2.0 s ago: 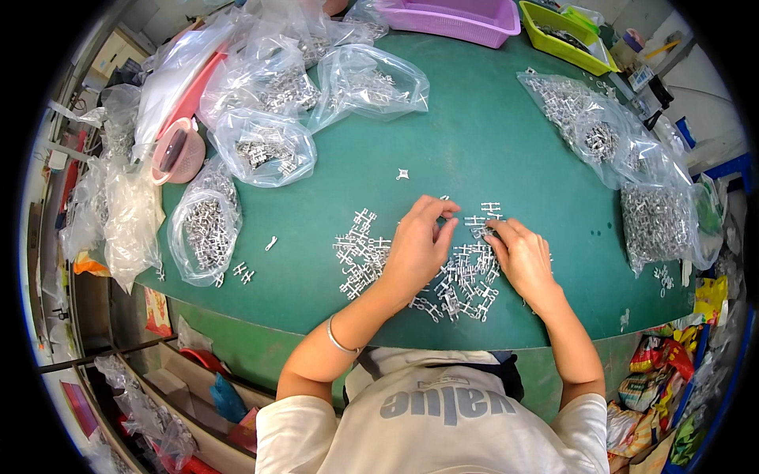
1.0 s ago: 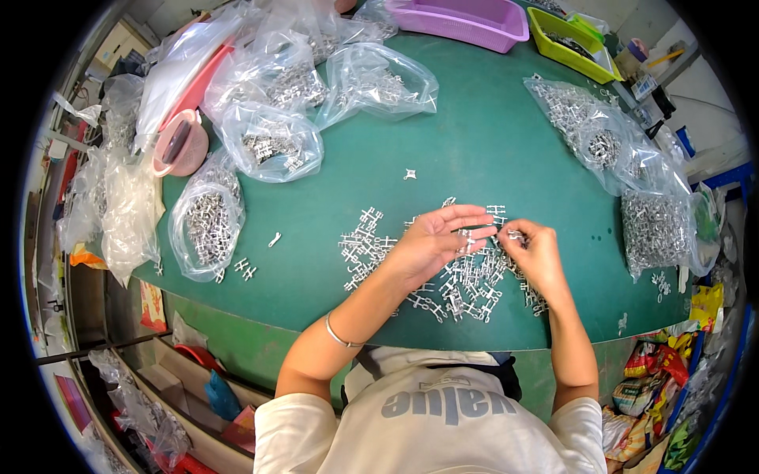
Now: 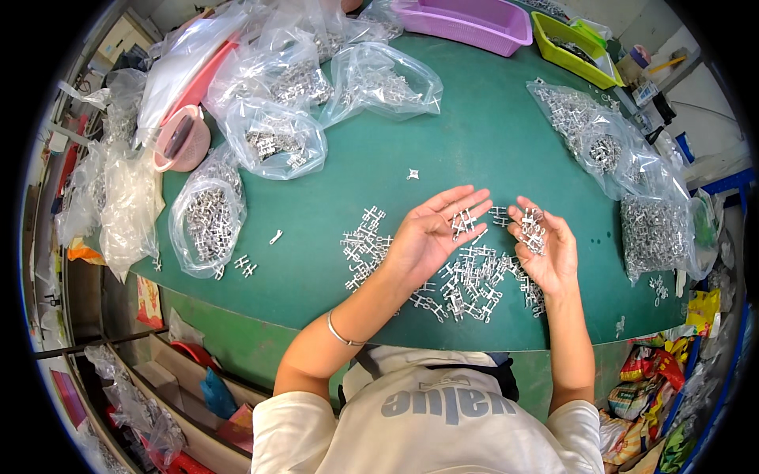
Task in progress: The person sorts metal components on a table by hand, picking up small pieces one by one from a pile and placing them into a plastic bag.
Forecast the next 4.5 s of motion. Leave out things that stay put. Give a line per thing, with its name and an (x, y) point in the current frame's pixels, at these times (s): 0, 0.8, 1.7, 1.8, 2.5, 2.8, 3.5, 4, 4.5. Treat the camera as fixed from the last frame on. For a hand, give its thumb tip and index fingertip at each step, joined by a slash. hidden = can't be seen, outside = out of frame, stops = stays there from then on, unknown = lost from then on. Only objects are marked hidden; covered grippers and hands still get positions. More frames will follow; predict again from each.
bunch of small silver metal clips: (463, 223) (489, 244) (498, 250) (499, 249) (500, 249) (495, 233) (473, 234) (479, 226) (482, 224)
handful of silver metal clips: (531, 232) (499, 249) (505, 250) (505, 249) (504, 251) (498, 233) (500, 238) (507, 231) (529, 235)
left hand: (454, 230)/(472, 188) (462, 250)/(502, 211) (467, 226)/(474, 215) (462, 224)/(469, 212) (490, 270)/(500, 244) (481, 247)/(488, 233) (466, 224)/(476, 217) (476, 232)/(481, 213) (473, 229)/(477, 211)
right hand: (549, 212)/(519, 198) (503, 227)/(485, 219) (515, 223)/(478, 216) (520, 217)/(480, 211) (541, 208)/(491, 197) (541, 208)/(491, 198) (489, 246)/(485, 225) (508, 236)/(503, 215) (512, 227)/(501, 225)

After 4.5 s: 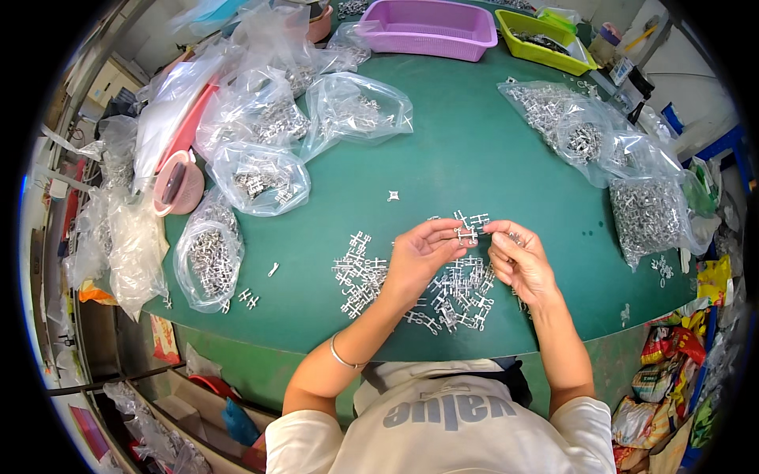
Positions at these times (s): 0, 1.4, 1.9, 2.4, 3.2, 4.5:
bunch of small silver metal clips: (466, 235) (447, 248) (450, 248) (454, 249) (367, 226) (388, 347)
left hand: (457, 241)/(460, 223) (445, 226)/(463, 232) (444, 227)/(465, 220) (441, 224)/(461, 228) (350, 194)/(360, 188) (395, 319)/(405, 311)
right hand: (495, 234)/(485, 233) (498, 213)/(494, 198) (502, 231)/(505, 223) (490, 243)/(483, 232) (457, 235)/(455, 224) (484, 274)/(481, 245)

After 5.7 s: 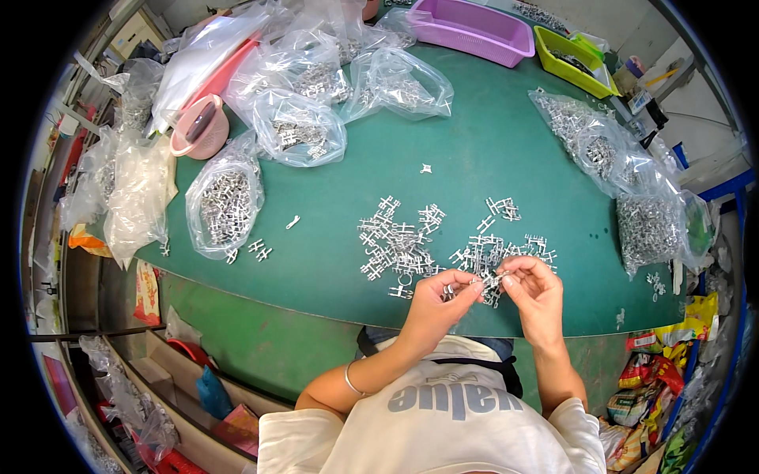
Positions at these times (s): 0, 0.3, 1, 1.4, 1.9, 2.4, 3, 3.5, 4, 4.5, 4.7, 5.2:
bunch of small silver metal clips: (449, 293) (452, 298) (454, 305) (448, 303) (450, 301) (445, 304) (440, 300) (441, 303) (440, 308) (441, 307) (443, 315) (438, 337)
interlocked silver metal clips: (492, 282) (495, 288) (494, 295) (489, 293) (486, 292) (484, 300) (481, 298) (481, 301) (480, 306) (481, 304) (483, 310) (477, 331)
left hand: (478, 286)/(480, 283) (481, 292)/(482, 291) (484, 302)/(485, 303) (478, 298)/(481, 298) (473, 291)/(475, 303) (472, 294)/(470, 290) (466, 293)/(467, 289) (469, 292)/(470, 291) (472, 298)/(470, 294) (471, 301)/(473, 298) (471, 309)/(472, 309) (460, 327)/(465, 321)
right hand: (503, 282)/(505, 267) (508, 284)/(507, 272) (504, 287)/(505, 275) (501, 283)/(494, 274) (496, 288)/(495, 277) (496, 298)/(492, 294) (488, 302)/(483, 301) (486, 305)/(480, 313) (490, 314)/(491, 326) (489, 305)/(485, 323) (494, 311)/(489, 337) (486, 329)/(487, 347)

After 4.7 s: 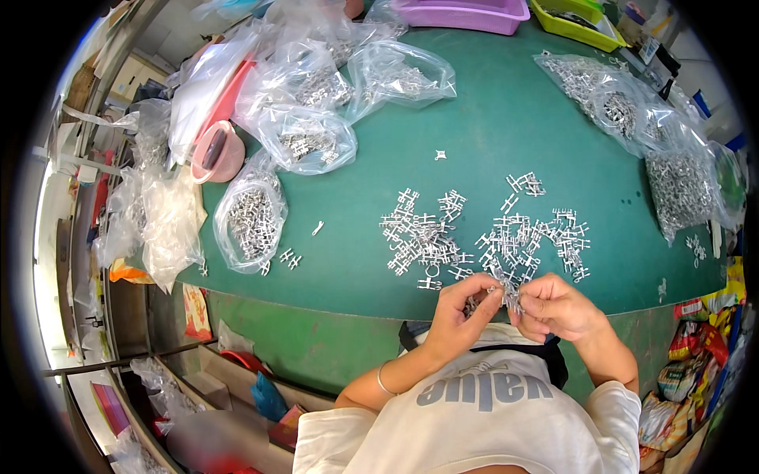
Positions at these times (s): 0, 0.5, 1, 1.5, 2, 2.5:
bunch of small silver metal clips: (471, 305) (470, 327) (441, 325) (450, 321) (456, 322) (442, 328)
interlocked silver metal clips: (511, 296) (508, 318) (540, 235) hidden hidden hidden
left hand: (500, 296)/(501, 295) (491, 315)/(495, 308) (459, 310)/(460, 299) (470, 307)/(468, 297) (474, 310)/(471, 298) (454, 301)/(472, 296)
right hand: (521, 296)/(518, 325) (517, 316)/(519, 334) (546, 245)/(549, 227) (534, 248)/(533, 233) (518, 265)/(504, 245) (489, 289)/(488, 264)

